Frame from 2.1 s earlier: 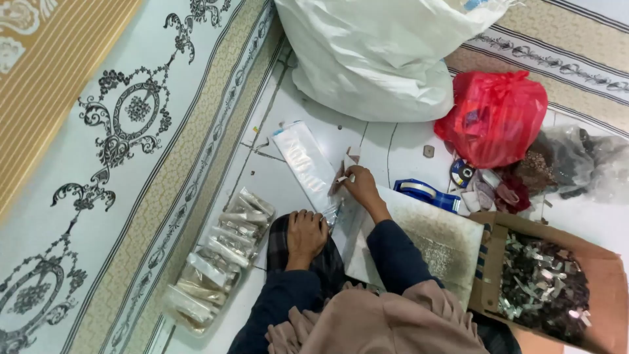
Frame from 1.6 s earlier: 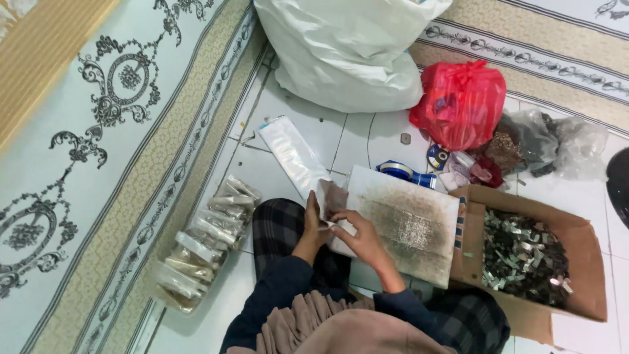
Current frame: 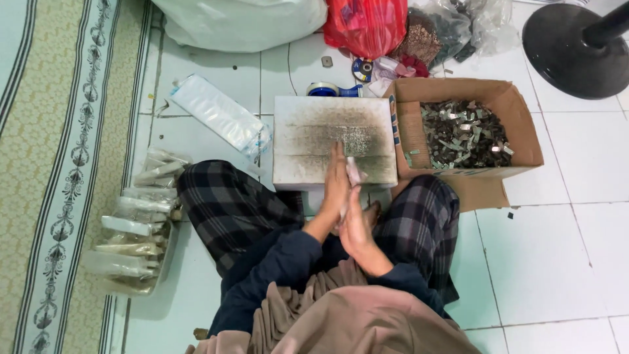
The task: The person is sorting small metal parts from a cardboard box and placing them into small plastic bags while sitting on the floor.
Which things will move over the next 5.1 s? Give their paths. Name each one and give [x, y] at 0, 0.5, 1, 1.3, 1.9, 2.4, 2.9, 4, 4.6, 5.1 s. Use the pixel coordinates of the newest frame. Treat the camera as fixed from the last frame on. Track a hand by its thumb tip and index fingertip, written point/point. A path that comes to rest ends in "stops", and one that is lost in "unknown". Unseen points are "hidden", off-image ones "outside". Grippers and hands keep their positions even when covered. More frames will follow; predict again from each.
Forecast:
crumpled stained tissue: [352, 179] [375, 162] [351, 154] [355, 161] [373, 161] [369, 151] [357, 154] [354, 165] [345, 157] [301, 96]
left hand: [352, 166]/[353, 163] [358, 171]/[348, 153] [347, 162]/[345, 151] [351, 169]/[357, 160] [364, 159]/[363, 138] [369, 164]/[369, 138] [347, 148]/[345, 134] [362, 172]/[360, 156] [346, 127]/[341, 110] [294, 58]/[298, 45]
right hand: [365, 190]/[356, 179] [376, 166]/[363, 147] [359, 179]/[340, 168] [370, 169]/[350, 155] [375, 165]/[370, 150] [372, 133]/[384, 119] [353, 148]/[371, 118] [357, 143]/[361, 159] [368, 141]/[338, 135] [350, 139]/[337, 138]

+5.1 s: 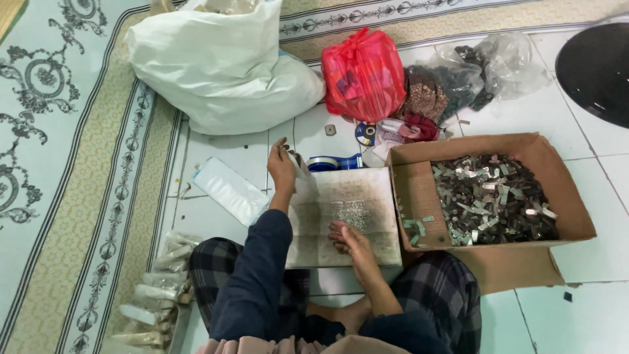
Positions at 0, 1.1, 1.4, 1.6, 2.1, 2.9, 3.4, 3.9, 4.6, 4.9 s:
bunch of small silver metal plates: [415, 228] hidden hidden hidden hidden hidden [435, 216] [440, 211] [441, 214] [442, 216]
left hand: [283, 149]/[285, 137] [407, 237]/[408, 239] [408, 237]/[405, 235] [405, 239]/[405, 237] [407, 242]/[406, 243] [411, 246]/[410, 251] [433, 218]/[434, 212] [432, 215]/[435, 201] [435, 217]/[437, 204] [437, 219]/[438, 206]
right hand: [343, 226]/[334, 222] [457, 222]/[455, 212] [436, 224]/[432, 217] [433, 238]/[429, 226] [433, 245]/[429, 249] [432, 250]/[431, 252] [445, 217]/[443, 213] [452, 215]/[451, 209] [447, 217]/[448, 208] [446, 217]/[448, 209]

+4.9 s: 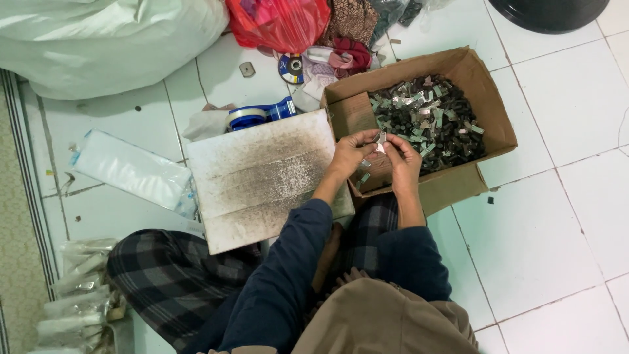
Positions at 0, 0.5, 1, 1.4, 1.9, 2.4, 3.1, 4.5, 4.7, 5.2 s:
bunch of small silver metal plates: [380, 143] [368, 143] [283, 165] [276, 169] stops
left hand: [375, 147]/[376, 131] [362, 149]/[361, 133] [276, 167]/[280, 157] [327, 154]/[334, 142] [366, 139]/[367, 145] [369, 132]/[361, 123] [365, 122]/[367, 109] [362, 119]/[365, 108] [362, 118]/[368, 108] [363, 113]/[368, 112]
right hand: [384, 144]/[386, 135] [371, 145]/[371, 138] [289, 167]/[283, 161] [352, 137]/[351, 130] [378, 158]/[374, 161] [370, 141]/[371, 136] [368, 155]/[367, 159] [381, 137]/[383, 130] [385, 155]/[393, 139] [389, 158]/[393, 149]

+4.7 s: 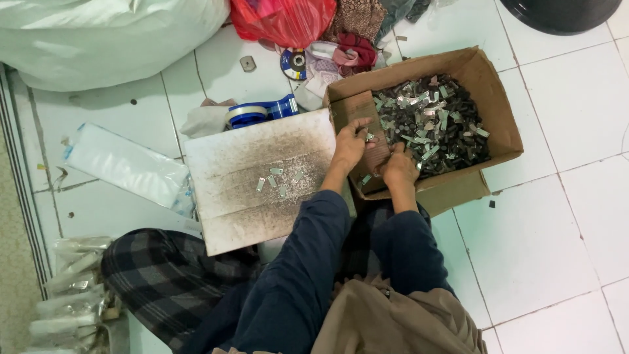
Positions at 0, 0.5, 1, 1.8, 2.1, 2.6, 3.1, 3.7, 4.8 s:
bunch of small silver metal plates: [369, 137] [368, 137] [370, 138] [372, 136] [370, 137] [372, 137] [373, 136] [374, 135] [288, 190]
left hand: [366, 130]/[372, 119] [367, 125]/[372, 123] [369, 125]/[372, 123] [366, 135]/[373, 124] [370, 136]/[376, 125] [369, 117]/[365, 122] [370, 118]/[366, 123] [371, 138]/[378, 125] [360, 160]/[369, 142]
right hand: [386, 166]/[394, 150] [390, 169]/[394, 160] [395, 162]/[396, 156] [375, 160]/[377, 156] [375, 175]/[375, 174] [384, 143]/[387, 143] [396, 133]/[394, 136] [381, 133]/[381, 134] [366, 149]/[365, 144]

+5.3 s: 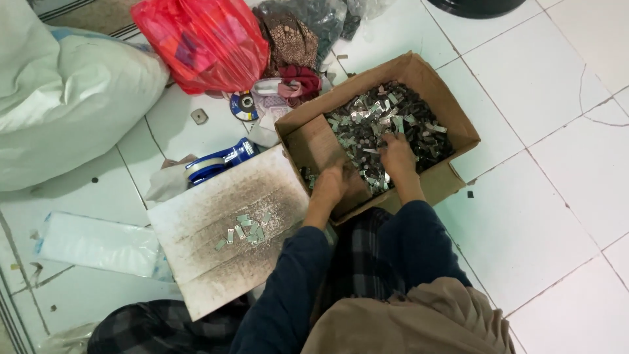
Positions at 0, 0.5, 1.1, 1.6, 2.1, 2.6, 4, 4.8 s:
right hand: [381, 150]/[383, 139] [381, 153]/[377, 147] [347, 160]/[345, 155] [360, 165]/[355, 161] [361, 162]/[357, 155] [369, 153]/[369, 147] [386, 143]/[388, 119] [365, 160]/[356, 155]

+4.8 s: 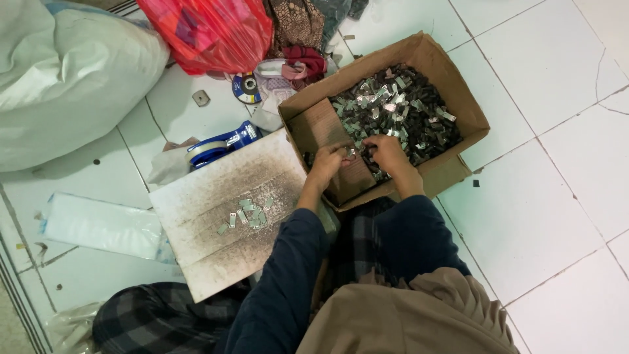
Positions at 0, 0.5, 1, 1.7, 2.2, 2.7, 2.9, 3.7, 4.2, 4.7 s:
bunch of small silver metal plates: [350, 153] [349, 152] [350, 152] [348, 145] [346, 144] [342, 145] [341, 145] [343, 146] [340, 147] [294, 178]
left hand: [348, 153]/[350, 145] [345, 154]/[351, 143] [348, 145]/[349, 142] [339, 130]/[347, 137] [338, 129]/[344, 135] [333, 126]/[340, 135] [333, 126]/[339, 136] [336, 127]/[343, 134] [331, 128]/[340, 132] [282, 163]/[294, 157]
right hand: [374, 148]/[365, 143] [375, 138]/[373, 129] [373, 136]/[365, 128] [365, 146]/[363, 134] [368, 138]/[368, 137] [357, 133]/[355, 128] [369, 138]/[368, 130] [359, 136]/[362, 133] [351, 145]/[354, 142] [305, 170]/[307, 164]

